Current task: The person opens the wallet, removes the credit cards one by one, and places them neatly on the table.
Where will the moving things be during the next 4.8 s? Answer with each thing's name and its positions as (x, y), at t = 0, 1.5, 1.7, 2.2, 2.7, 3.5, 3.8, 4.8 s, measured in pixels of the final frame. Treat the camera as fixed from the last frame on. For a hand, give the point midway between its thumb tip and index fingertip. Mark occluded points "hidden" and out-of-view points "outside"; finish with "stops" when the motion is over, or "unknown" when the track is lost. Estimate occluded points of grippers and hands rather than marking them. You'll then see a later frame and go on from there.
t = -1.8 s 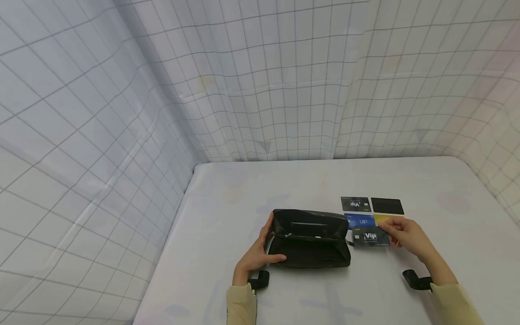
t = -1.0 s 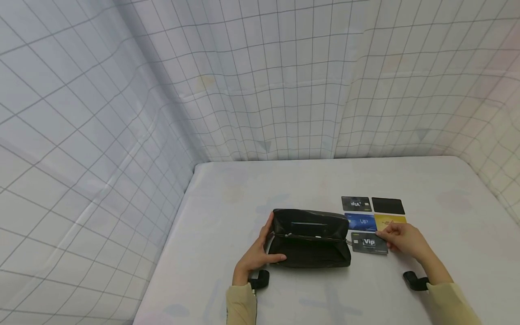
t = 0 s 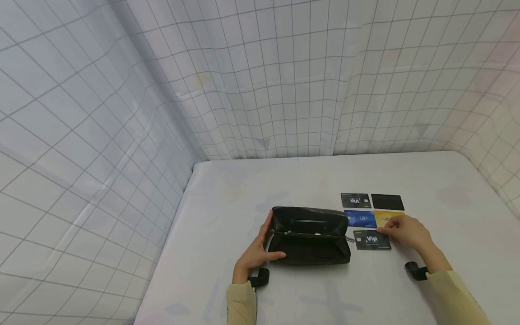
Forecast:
right hand: (373, 232) (374, 232) (371, 228) (354, 217) (328, 215) (301, 223) stops

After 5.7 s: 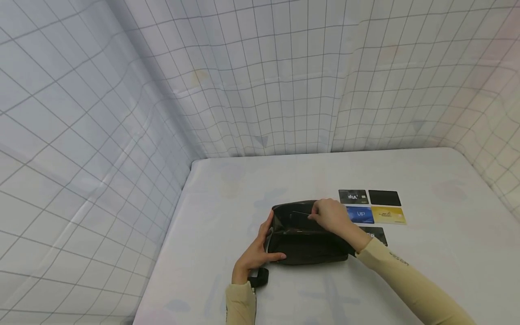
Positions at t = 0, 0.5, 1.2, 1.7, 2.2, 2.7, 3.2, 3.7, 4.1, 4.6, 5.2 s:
plain black card: (305, 220) (304, 220) (305, 219) (304, 218) (305, 218) (307, 214) (307, 213) (309, 209) (315, 202) (330, 197) (352, 196)
right hand: (302, 218) (303, 219) (302, 220) (300, 220) (301, 216) (302, 209) (304, 207) (308, 207) (316, 205) (332, 195) (355, 189)

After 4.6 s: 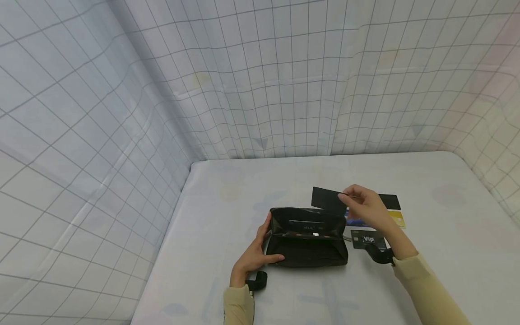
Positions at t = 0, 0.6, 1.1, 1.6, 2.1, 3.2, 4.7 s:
plain black card: (330, 200) (352, 199) (374, 202) (389, 206) (400, 215) (408, 235) (407, 239)
right hand: (332, 198) (354, 192) (376, 196) (391, 201) (401, 211) (406, 226) (412, 233)

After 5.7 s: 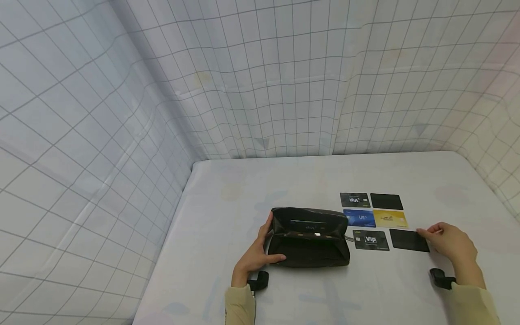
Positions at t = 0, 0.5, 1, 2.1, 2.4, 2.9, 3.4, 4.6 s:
right hand: (415, 232) (389, 216) (341, 210) (309, 224) stops

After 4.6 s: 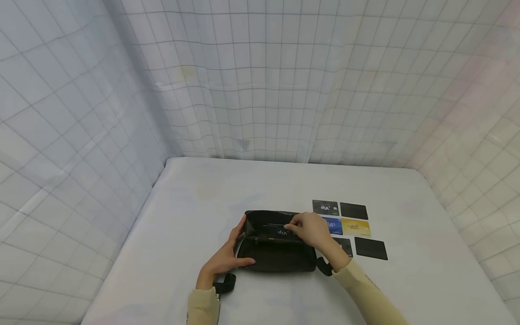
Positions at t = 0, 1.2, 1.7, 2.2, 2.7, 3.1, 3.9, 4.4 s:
black VIP card: (281, 232) (281, 230) (282, 230) (284, 230) (285, 230) (286, 230) (290, 225) (313, 220)
right hand: (279, 227) (280, 228) (282, 226) (282, 226) (283, 228) (283, 227) (290, 221) (316, 216)

